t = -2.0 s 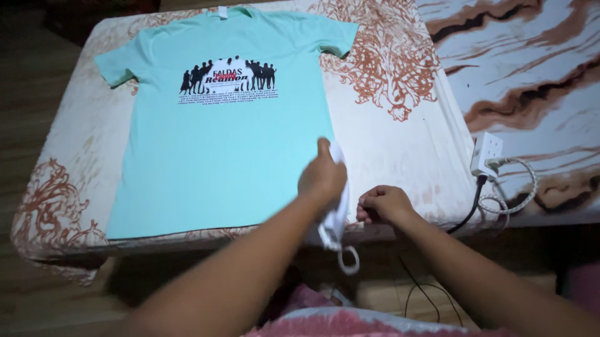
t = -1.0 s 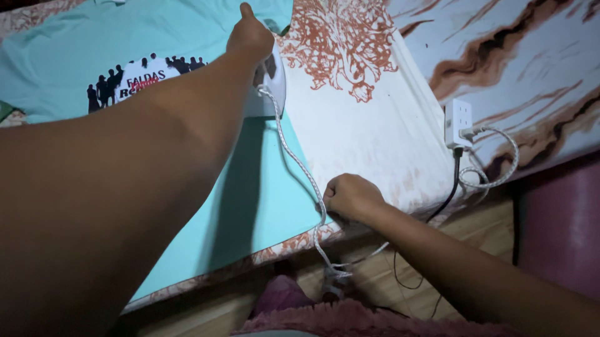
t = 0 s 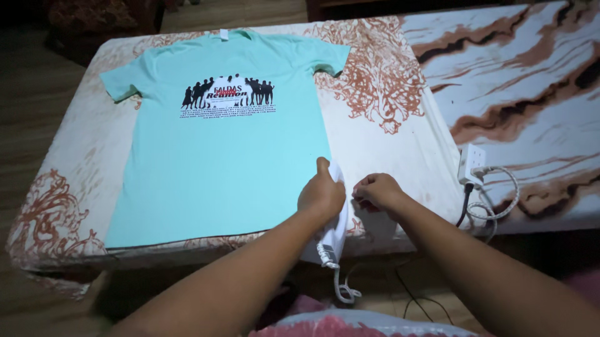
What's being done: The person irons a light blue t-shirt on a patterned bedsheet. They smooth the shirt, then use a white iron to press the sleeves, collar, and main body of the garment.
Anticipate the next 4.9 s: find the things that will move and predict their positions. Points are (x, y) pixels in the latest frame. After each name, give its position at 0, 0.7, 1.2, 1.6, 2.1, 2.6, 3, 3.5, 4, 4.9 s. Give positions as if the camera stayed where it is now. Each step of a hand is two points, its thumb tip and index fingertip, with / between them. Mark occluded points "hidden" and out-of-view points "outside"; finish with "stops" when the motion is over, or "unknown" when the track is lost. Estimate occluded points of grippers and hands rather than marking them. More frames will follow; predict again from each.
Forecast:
white clothes iron: (330, 213) (258, 137) (268, 90) (270, 87) (282, 71) (259, 60) (284, 60) (259, 57) (256, 64) (237, 57)
left hand: (335, 181)/(321, 163) (260, 105)/(248, 92) (268, 64)/(261, 53) (279, 67)/(273, 56) (284, 48)/(279, 33) (258, 38)/(248, 22) (286, 39)/(283, 26) (256, 33)/(249, 15) (256, 42)/(248, 31) (234, 34)/(224, 18)
right hand: (355, 191)/(356, 192) (305, 144)/(304, 136) (305, 64)/(308, 64) (309, 41)/(314, 36) (310, 42)/(319, 44) (321, 45)/(328, 48) (323, 44)/(329, 49) (324, 45)/(330, 49) (326, 44)/(330, 46) (326, 53)/(332, 52)

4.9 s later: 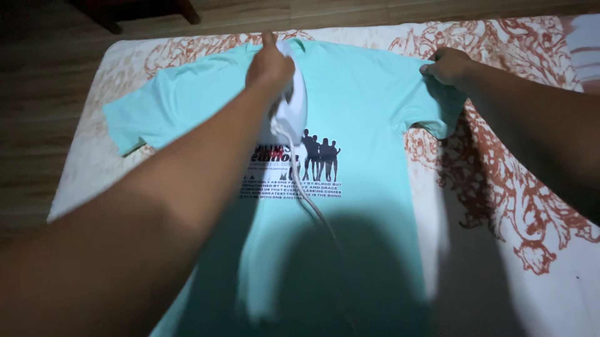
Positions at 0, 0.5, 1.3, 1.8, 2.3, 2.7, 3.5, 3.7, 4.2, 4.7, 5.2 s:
white clothes iron: (286, 95) (284, 77) (248, 95) (256, 84) (295, 142) (305, 142) (342, 80) (370, 106) (327, 80) (384, 186) (399, 199)
left hand: (283, 61)/(267, 33) (281, 37)/(266, 3) (244, 59)/(231, 38) (254, 46)/(231, 17) (297, 109)/(284, 88) (309, 108)/(294, 88) (348, 42)/(330, 10) (379, 68)/(368, 40) (328, 43)/(316, 20) (394, 152)/(374, 125) (413, 163)/(399, 135)
right hand: (423, 70)/(433, 66) (427, 70)/(436, 66) (432, 71)/(441, 68) (434, 70)/(442, 70) (435, 70)/(441, 68) (436, 66)/(442, 67) (450, 86)/(461, 78) (459, 76)/(466, 77) (463, 79)/(474, 67) (455, 118)/(450, 99) (460, 124)/(465, 97)

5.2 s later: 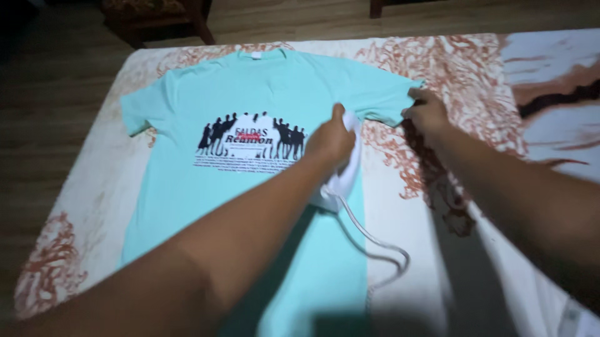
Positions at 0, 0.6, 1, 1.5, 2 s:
white clothes iron: (339, 163) (334, 206) (333, 308) (362, 324) (453, 294)
left hand: (348, 132)/(340, 111) (341, 173)/(331, 144) (345, 272)/(328, 235) (374, 286)/(357, 249) (475, 252)/(441, 207)
right hand: (404, 115)/(409, 94) (358, 269)/(372, 264) outside (426, 319)/(431, 316) (509, 264)/(507, 256)

